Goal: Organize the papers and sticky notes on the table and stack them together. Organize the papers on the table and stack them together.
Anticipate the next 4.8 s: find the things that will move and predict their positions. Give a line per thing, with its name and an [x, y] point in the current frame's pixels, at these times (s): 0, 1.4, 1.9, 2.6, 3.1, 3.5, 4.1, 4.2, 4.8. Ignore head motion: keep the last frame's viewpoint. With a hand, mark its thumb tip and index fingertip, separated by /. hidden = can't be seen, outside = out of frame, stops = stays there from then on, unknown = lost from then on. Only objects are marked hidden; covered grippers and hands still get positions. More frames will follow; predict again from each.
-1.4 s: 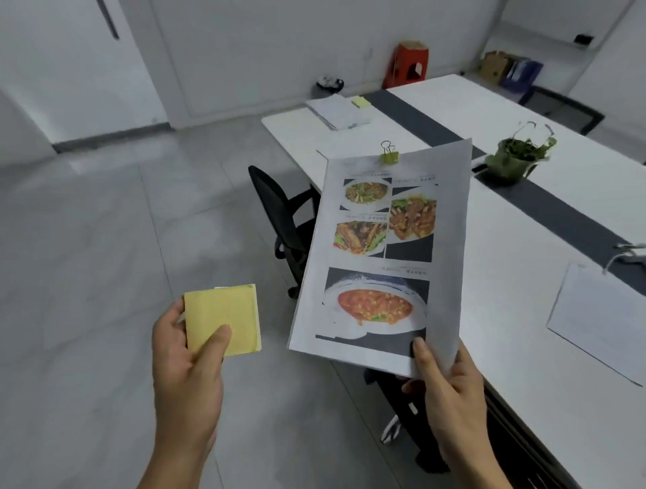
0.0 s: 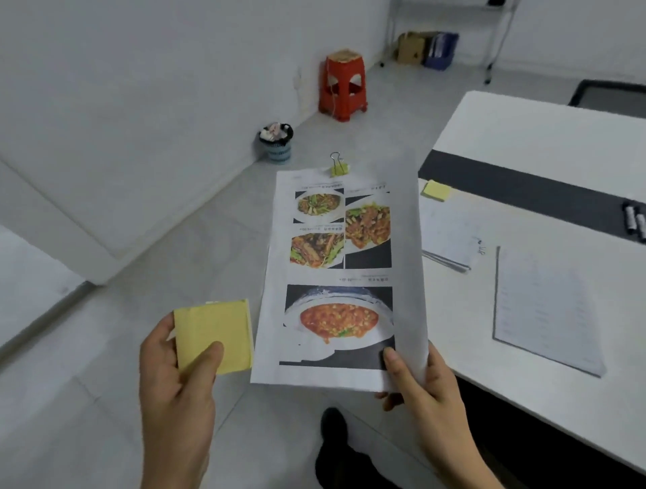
yellow sticky note pad: [213, 338] [393, 124] [433, 171] [441, 188] stops
clipped papers with food photos: [341, 274] [430, 231] [423, 238] [422, 235] [428, 222] stops
left hand: [214, 346]/[183, 315] [392, 123]/[402, 114] [429, 164]/[444, 167] [430, 192]/[449, 184] [448, 167]/[465, 168] [436, 132]/[459, 139] [378, 216]/[405, 221] [367, 233]/[397, 239] outside
right hand: [388, 356]/[384, 345] [393, 215]/[394, 221] [382, 224]/[382, 231] [382, 220]/[383, 233] [397, 206]/[390, 231] [361, 152]/[362, 165] [280, 262]/[279, 281] [274, 288]/[274, 315] outside

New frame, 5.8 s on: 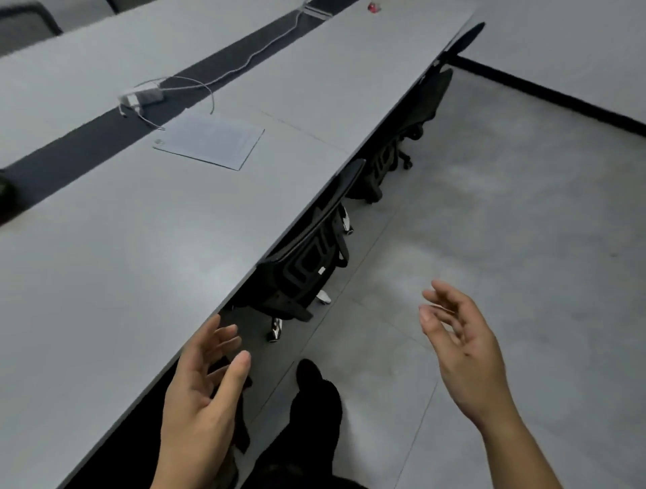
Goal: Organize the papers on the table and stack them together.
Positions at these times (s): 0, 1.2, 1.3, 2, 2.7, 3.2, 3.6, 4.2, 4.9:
clipped printed text document: [210, 139] [209, 141] [211, 144] [248, 148] [167, 290] outside outside outside outside
left hand: [243, 362]/[225, 319] [265, 140]/[236, 141] [269, 140]/[243, 139] [298, 161]/[263, 163] outside outside outside outside outside
right hand: [423, 314]/[431, 285] [243, 133]/[250, 118] [247, 141]/[255, 126] [287, 137]/[279, 138] [280, 266]/[263, 264] [13, 374]/[2, 367] outside outside outside

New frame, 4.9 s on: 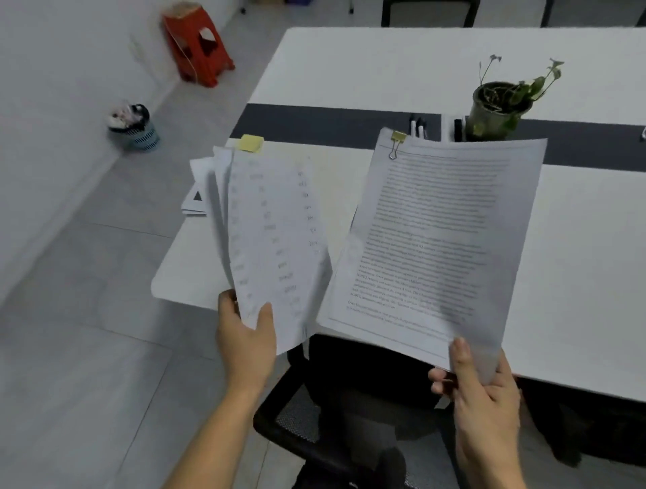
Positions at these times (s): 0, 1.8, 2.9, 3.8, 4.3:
clipped printed text document: [429, 247] [139, 73] [222, 178] hidden hidden
handwritten sheets with paper clip: [273, 247] [76, 47] [187, 43] [224, 166] [226, 175]
left hand: [267, 303]/[254, 290] [61, 74]/[46, 61] [152, 50]/[148, 30] [204, 138]/[219, 144] [194, 158]/[218, 163]
right hand: [462, 338]/[460, 328] [123, 110]/[131, 108] [182, 199]/[193, 205] [186, 187]/[197, 194] [185, 180]/[201, 198]

